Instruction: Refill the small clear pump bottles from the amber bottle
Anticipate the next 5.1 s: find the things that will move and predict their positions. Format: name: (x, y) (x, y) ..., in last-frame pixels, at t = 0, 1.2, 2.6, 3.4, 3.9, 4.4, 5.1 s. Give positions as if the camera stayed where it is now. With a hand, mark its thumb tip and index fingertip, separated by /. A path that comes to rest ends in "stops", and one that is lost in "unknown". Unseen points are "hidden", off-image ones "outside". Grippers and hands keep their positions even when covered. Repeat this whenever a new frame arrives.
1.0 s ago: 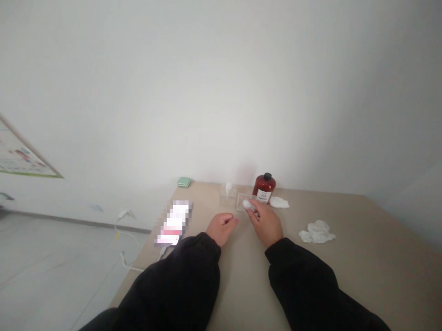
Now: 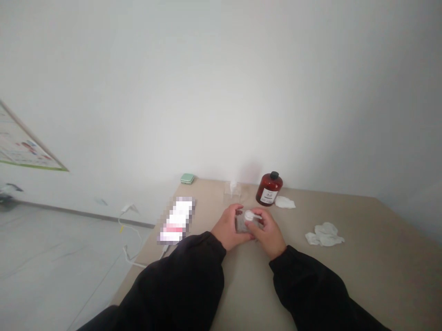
left hand: (254, 238)/(242, 207) (254, 235)/(256, 211) (253, 236)/(253, 210) (251, 234)/(250, 207) stops

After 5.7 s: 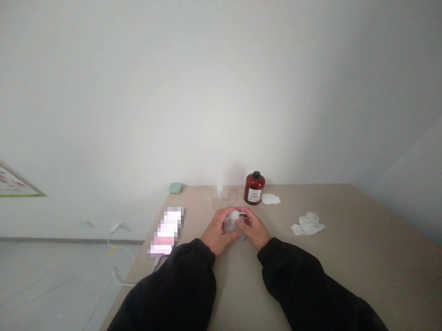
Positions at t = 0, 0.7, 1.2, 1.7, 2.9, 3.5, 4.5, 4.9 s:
left hand: (238, 234)/(235, 209) (238, 234)/(235, 209) (238, 234)/(235, 209) (238, 234)/(234, 209) (238, 234)/(234, 208) (238, 234)/(235, 209) (230, 218)/(234, 214) (231, 218)/(235, 214)

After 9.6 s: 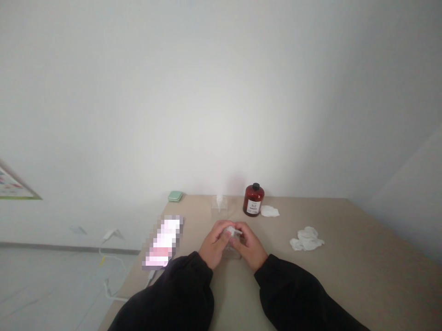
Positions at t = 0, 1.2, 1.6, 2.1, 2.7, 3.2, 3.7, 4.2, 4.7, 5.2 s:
white pump head: (231, 231) (243, 225) (245, 227) (289, 204) (274, 215) (271, 219) (269, 227) hidden hidden hidden
left hand: (230, 230)/(235, 226) (239, 254)/(225, 215) (239, 254)/(226, 216) (240, 254)/(226, 217) stops
right hand: (230, 237)/(230, 229) (241, 229)/(241, 221) (243, 231)/(243, 222) (285, 207)/(284, 202) (269, 219)/(272, 211) (274, 222)/(271, 213) (273, 229)/(267, 219) (269, 230)/(262, 217) (266, 226)/(259, 211) (256, 226)/(250, 213)

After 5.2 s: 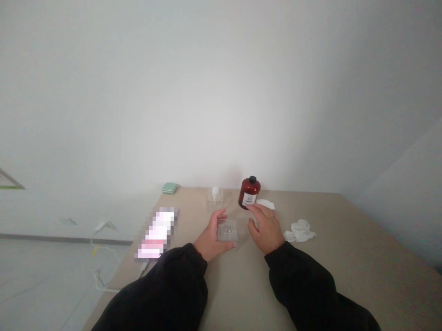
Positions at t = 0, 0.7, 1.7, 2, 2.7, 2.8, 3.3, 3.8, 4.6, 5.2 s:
small clear square bottle: (227, 233) (228, 232) (225, 215) (225, 213) stops
amber bottle with white label: (249, 193) (248, 194) (241, 258) (234, 254) (235, 243) stops
black screw cap: (253, 179) (255, 179) (250, 237) (239, 237) (238, 229) stops
left hand: (234, 246)/(224, 211) (234, 249)/(224, 211) (229, 224)/(224, 204) (229, 219)/(225, 203) (247, 264)/(235, 221) stops
right hand: (252, 219)/(246, 206) (249, 179)/(251, 179) (247, 242)/(243, 234) (234, 241)/(234, 233) (234, 233)/(235, 228) (234, 233)/(234, 228) (234, 233)/(231, 228) (239, 230)/(234, 221) (248, 223)/(238, 221) (243, 227)/(238, 220)

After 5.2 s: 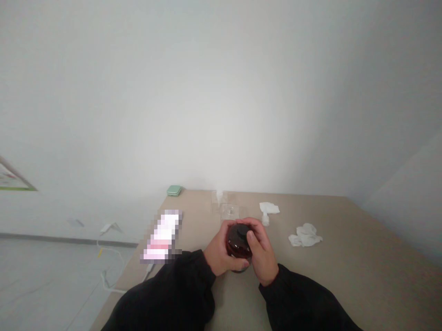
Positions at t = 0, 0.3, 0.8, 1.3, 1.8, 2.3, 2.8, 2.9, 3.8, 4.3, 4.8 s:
black screw cap: (242, 230) (242, 231) (243, 230) (243, 230) (242, 230) (243, 230) (243, 230) (243, 230) (261, 227) (266, 224) (266, 231)
right hand: (248, 230)/(242, 223) (248, 230)/(242, 223) (250, 230)/(242, 223) (251, 228)/(242, 223) (248, 232)/(242, 223) (251, 228)/(242, 224) (250, 229)/(242, 223) (246, 234)/(241, 223) (255, 231)/(261, 228) (265, 227)/(264, 223) (267, 235)/(263, 229)

